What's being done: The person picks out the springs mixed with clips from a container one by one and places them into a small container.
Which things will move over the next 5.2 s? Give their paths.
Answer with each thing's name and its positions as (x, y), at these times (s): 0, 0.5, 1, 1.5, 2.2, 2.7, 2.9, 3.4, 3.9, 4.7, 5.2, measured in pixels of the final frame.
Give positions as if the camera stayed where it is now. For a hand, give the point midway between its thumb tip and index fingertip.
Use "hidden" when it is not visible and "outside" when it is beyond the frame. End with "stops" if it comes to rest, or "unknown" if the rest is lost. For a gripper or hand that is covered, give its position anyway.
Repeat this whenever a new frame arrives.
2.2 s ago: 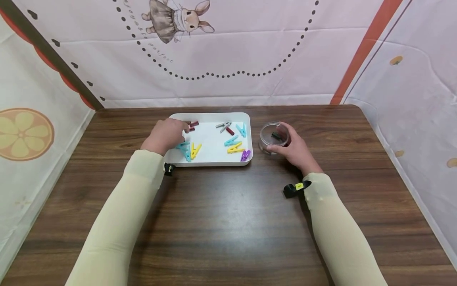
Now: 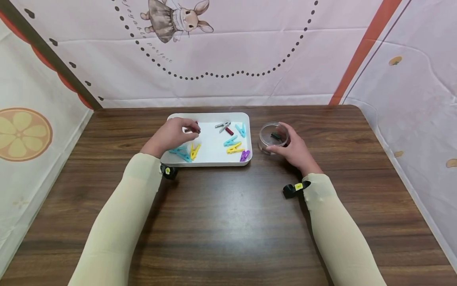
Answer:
brown spring: (198, 130) (201, 126) (210, 126) (226, 123) (254, 123) (264, 127) (267, 130) (270, 137) stops
left hand: (195, 134) (199, 124) (207, 122) (224, 120) (253, 121) (264, 125) (268, 129) (269, 133) (262, 132) (247, 121) (229, 113)

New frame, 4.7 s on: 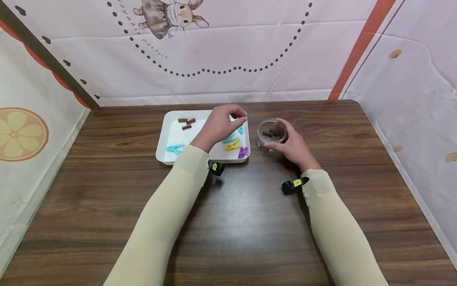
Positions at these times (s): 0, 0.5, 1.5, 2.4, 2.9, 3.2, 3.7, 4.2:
red spring: (186, 127) hidden hidden hidden hidden hidden (192, 125) (199, 126)
left hand: (244, 118) (225, 110) (197, 111) (188, 122) (188, 124) (187, 127) (188, 128) (198, 123)

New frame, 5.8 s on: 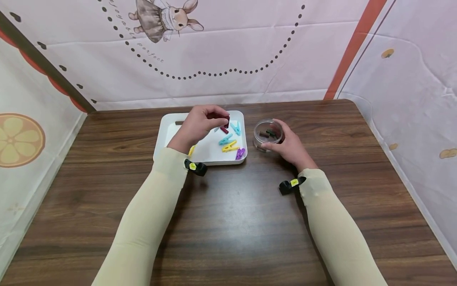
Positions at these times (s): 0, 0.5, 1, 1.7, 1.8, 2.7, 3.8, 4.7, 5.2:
red spring: (227, 122) (238, 121) (249, 124) (261, 130) (261, 131) (272, 138) stops
left hand: (226, 119) (236, 117) (248, 121) (260, 129) (260, 129) (253, 127) (221, 108) (199, 105) (194, 109)

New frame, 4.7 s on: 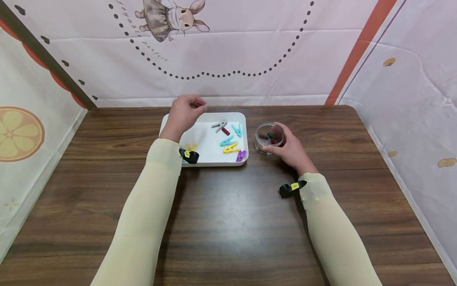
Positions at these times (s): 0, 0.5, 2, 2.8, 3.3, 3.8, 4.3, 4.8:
left hand: (202, 105) (197, 109) (191, 118) (192, 126) (192, 129) (191, 129) (192, 125) (196, 121)

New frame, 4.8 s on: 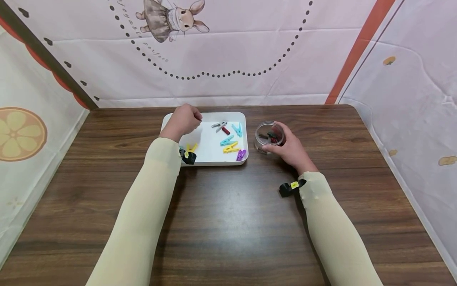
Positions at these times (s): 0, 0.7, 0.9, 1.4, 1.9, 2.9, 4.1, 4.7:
red spring: (200, 121) (205, 120) (206, 119) (211, 120) (216, 120) (231, 125) (247, 132) (254, 134)
left hand: (196, 120) (203, 117) (204, 116) (209, 117) (215, 116) (228, 124) (245, 129) (252, 132)

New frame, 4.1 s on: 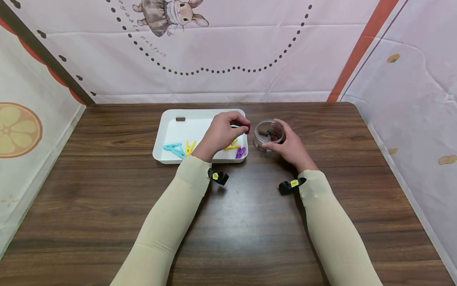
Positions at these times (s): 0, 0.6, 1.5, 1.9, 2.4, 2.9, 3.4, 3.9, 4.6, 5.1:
red spring: (247, 130) (254, 132) (261, 132) (264, 131) stops
left hand: (246, 127) (253, 129) (260, 130) (261, 130) (260, 129) (255, 127) (250, 121) (239, 113) (214, 100) (199, 100)

